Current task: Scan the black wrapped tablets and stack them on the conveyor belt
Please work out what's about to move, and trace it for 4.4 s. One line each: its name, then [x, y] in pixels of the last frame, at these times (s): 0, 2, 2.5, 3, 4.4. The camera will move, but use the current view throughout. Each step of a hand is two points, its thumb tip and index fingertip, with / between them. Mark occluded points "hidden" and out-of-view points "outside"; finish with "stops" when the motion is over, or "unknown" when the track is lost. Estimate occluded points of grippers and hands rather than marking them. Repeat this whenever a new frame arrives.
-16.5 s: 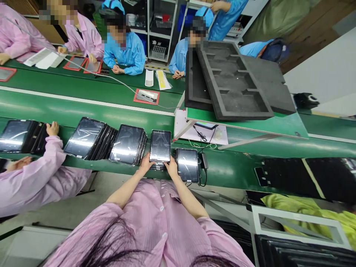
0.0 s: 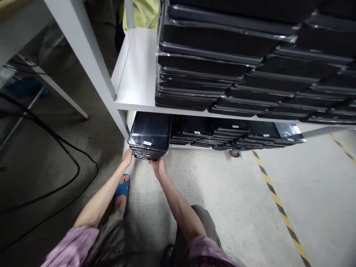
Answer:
stack of black wrapped tablets: [149, 136] [160, 126] [160, 126] [162, 127] [162, 127]
short stack of black wrapped tablets: [192, 130] [188, 132] [186, 125] [184, 118] [184, 131]
left hand: [135, 144]/[139, 146] [151, 142]/[144, 139] [147, 143]/[142, 138] [144, 152]/[143, 145] [181, 120]/[173, 121]
right hand: [159, 153]/[156, 156] [174, 135]/[189, 137] unknown

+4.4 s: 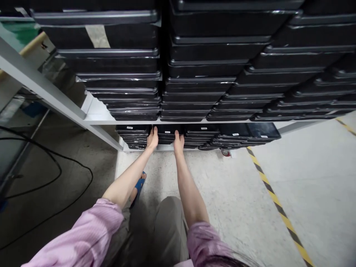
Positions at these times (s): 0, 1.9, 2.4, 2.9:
short stack of black wrapped tablets: [167, 134] hidden hidden [159, 133]
left hand: [156, 126]/[154, 127] [127, 141]/[131, 141] [128, 144]/[131, 144] [133, 147]/[131, 145]

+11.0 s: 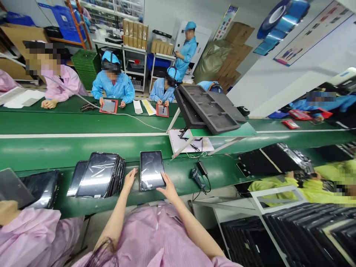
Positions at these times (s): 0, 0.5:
left hand: [138, 169]/[140, 169] [146, 189]/[144, 178]

